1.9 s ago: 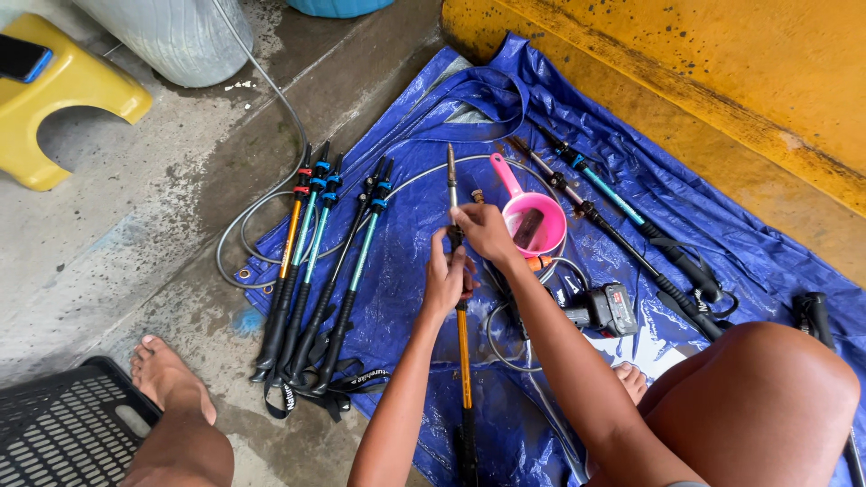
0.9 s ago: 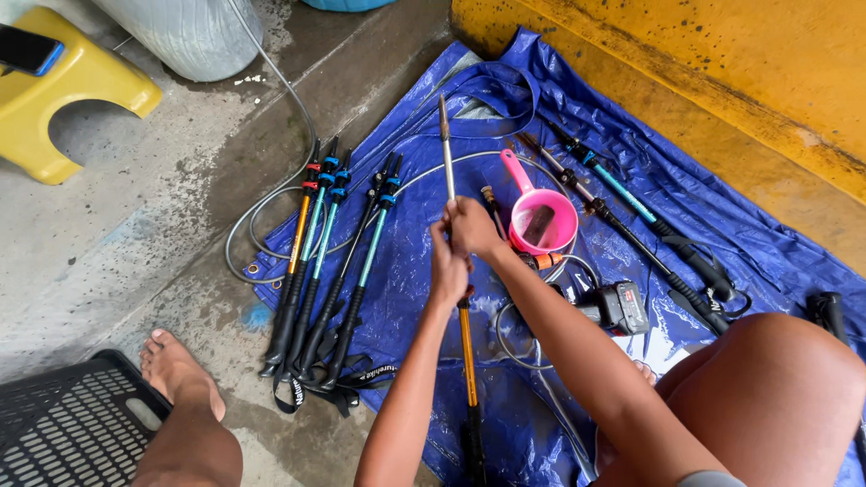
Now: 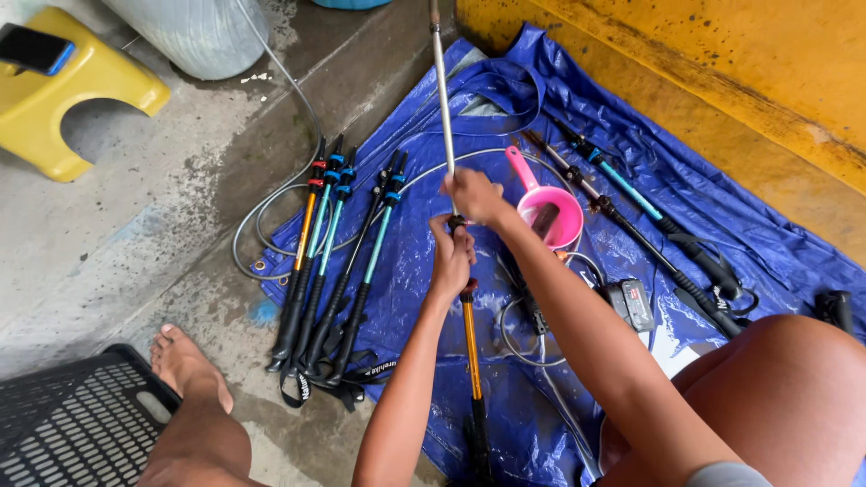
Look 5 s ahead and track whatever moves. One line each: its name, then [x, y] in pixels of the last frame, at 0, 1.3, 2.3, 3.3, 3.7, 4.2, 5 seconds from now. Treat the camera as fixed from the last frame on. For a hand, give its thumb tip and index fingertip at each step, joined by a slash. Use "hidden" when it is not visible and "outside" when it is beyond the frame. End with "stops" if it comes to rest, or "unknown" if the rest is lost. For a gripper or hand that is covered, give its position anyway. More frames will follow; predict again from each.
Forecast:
orange trekking pole section with black grip: [475, 386] [479, 381] [492, 400] [472, 397] [471, 403] [462, 377] [457, 361]
thin silver pole section with tip: [444, 108] [456, 107] [442, 103] [441, 91] [421, 90] [461, 117] [483, 307]
left hand: [456, 229]/[458, 221] [458, 221]/[464, 209] [465, 222]/[461, 216] [458, 225]/[454, 218] [457, 225]/[455, 222] [445, 206]/[444, 199] [431, 190]/[435, 181]
right hand: [447, 175]/[446, 194] [463, 179]/[456, 198] [456, 160]/[452, 171] [452, 136]/[445, 157] [438, 128]/[438, 152] [480, 177]/[471, 195] [437, 245]/[444, 242]

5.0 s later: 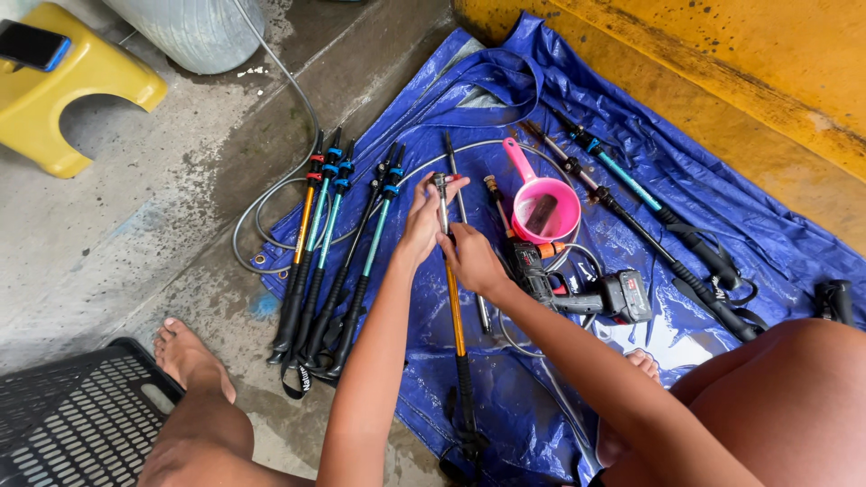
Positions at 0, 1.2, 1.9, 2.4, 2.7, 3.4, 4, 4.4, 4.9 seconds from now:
orange trekking pole section with black grip: [460, 349] [471, 335] [476, 336] [474, 337] [475, 338] [474, 347] stops
silver pole section with red clamp: [442, 210] [453, 194] [463, 195] [464, 196] [471, 190] [473, 170] [465, 107] [464, 92] [462, 98]
left hand: [432, 181]/[437, 172] [457, 238]/[459, 237] [462, 238]/[469, 242] [455, 234]/[468, 240] [462, 229]/[477, 233] [474, 227]/[486, 234] [468, 226]/[481, 233] [466, 226]/[480, 231] [466, 214]/[479, 221]
right hand: [439, 236]/[446, 233] [450, 228]/[457, 222] [465, 232]/[464, 225] [480, 234]/[465, 214] [475, 198]/[460, 207] [475, 125]/[462, 146] [463, 112]/[453, 128] [461, 141]/[450, 151] [462, 156]/[451, 172]

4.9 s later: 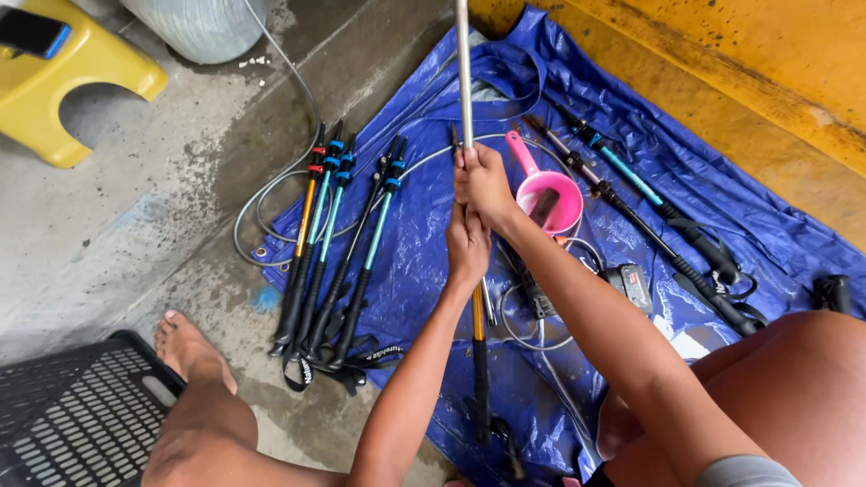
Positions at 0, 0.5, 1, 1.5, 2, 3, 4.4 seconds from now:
orange trekking pole section with black grip: [479, 335] [471, 333] [473, 356] [464, 273] [451, 271] [442, 260] [442, 253]
silver pole section with red clamp: [465, 88] [439, 77] [498, 44] [479, 144] [457, 217] [457, 239] [469, 245]
black cordless pressure washer gun: [539, 294] [539, 294] [539, 294] [539, 294] [539, 294] [539, 294] [549, 266]
left hand: [468, 204]/[481, 211] [457, 202]/[464, 207] [493, 234]/[502, 243] [456, 170]/[441, 156] [463, 284]/[444, 279] [452, 276]/[434, 265] [487, 288]/[475, 268]
right hand: [464, 146]/[454, 161] [448, 116]/[437, 137] [503, 83]/[488, 81] [486, 189]/[469, 200] [469, 262]/[459, 275] [460, 287]/[467, 272] [521, 292]/[544, 268]

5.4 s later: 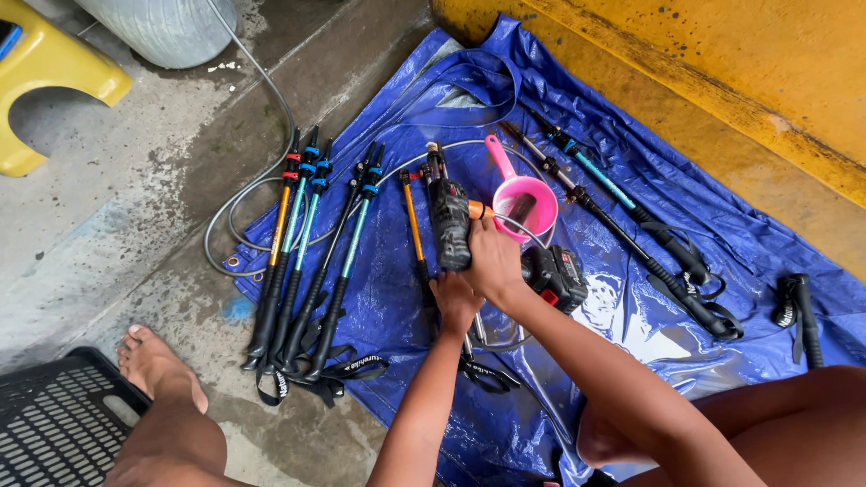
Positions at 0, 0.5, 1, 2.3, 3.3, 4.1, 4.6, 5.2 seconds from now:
thin silver pole section with tip: [479, 325] [479, 320] [460, 253] [463, 215] [417, 229] [458, 255] [466, 238] [499, 222]
silver pole section with red clamp: [467, 342] [467, 342] [467, 342] [467, 342] [467, 342] [467, 342] [467, 342] [442, 257]
black cordless pressure washer gun: [471, 243] [483, 240] [492, 237] [509, 246] [557, 217] [515, 253] [515, 221] [504, 228]
left hand: [477, 292]/[469, 290] [473, 280]/[466, 276] [472, 291]/[457, 264] [467, 272]/[467, 276] [402, 247]/[411, 245] [442, 238]/[436, 231] [469, 258]/[457, 241] [454, 282]/[439, 264]
right hand: [466, 269]/[474, 228] [487, 267]/[487, 241] [503, 261]/[501, 231] [521, 275]/[517, 260] [572, 248]/[557, 229] [530, 287]/[519, 270] [528, 256]/[518, 232] [520, 263]/[506, 239]

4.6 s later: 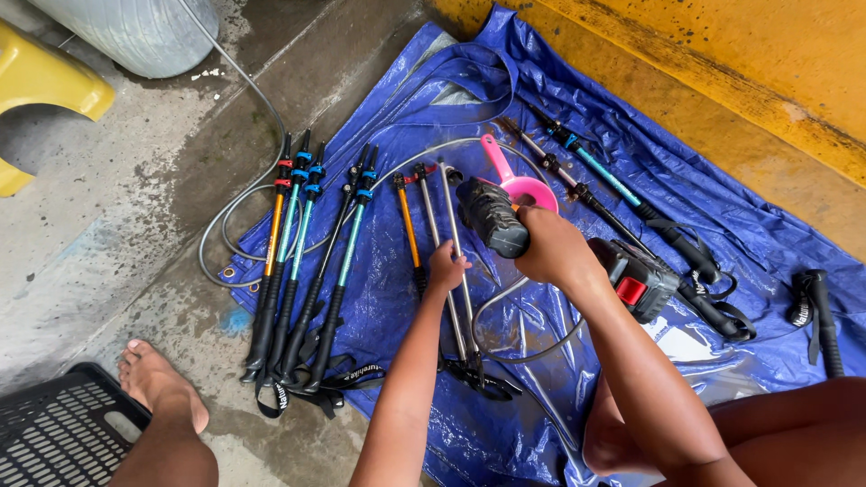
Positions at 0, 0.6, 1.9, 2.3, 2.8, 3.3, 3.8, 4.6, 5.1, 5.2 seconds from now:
thin silver pole section with tip: [457, 254] [478, 266] stops
silver pole section with red clamp: [437, 243] [443, 258] [448, 254] [459, 262] [381, 246] [430, 246] [441, 263] [451, 259] stops
black cordless pressure washer gun: [511, 231] [500, 237] [518, 254] [524, 234] [532, 221] [505, 265] [505, 239] [497, 241] [510, 234] [510, 235]
left hand: [471, 257]/[459, 240] [456, 283]/[440, 265] [448, 240]/[448, 241] [455, 254]/[452, 255] [394, 246]/[389, 240] [437, 230]/[425, 220] [446, 249]/[433, 240] [433, 271]/[416, 262] [432, 259]/[421, 239] [430, 258]/[424, 230]
right hand: [528, 261]/[518, 236] [520, 268]/[506, 243] [547, 283]/[529, 262] [542, 264]/[528, 241] [555, 253]/[537, 225] [531, 294]/[513, 272] [527, 269]/[514, 244] [523, 275]/[502, 247] [536, 267]/[516, 238] [535, 267]/[514, 240]

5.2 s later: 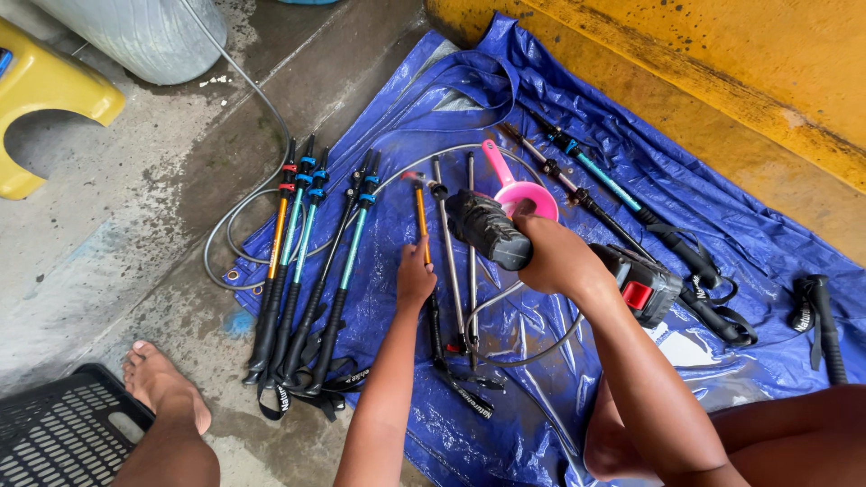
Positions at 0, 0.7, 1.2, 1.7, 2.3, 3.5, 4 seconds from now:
orange trekking pole section with black grip: [428, 265] [429, 270] [375, 261] [414, 243] [417, 254] stops
black cordless pressure washer gun: [510, 241] [519, 242] [539, 226] [515, 264] [492, 247] [495, 242] [493, 240]
left hand: [431, 264]/[426, 236] [417, 264]/[423, 265] [361, 263]/[366, 258] [419, 246]/[419, 241] [431, 259]/[411, 239] stops
right hand: [535, 273]/[514, 246] [542, 274]/[521, 248] [564, 260]/[545, 232] [542, 294]/[518, 266] [518, 282]/[498, 254] [525, 273]/[508, 236] [517, 271]/[500, 244]

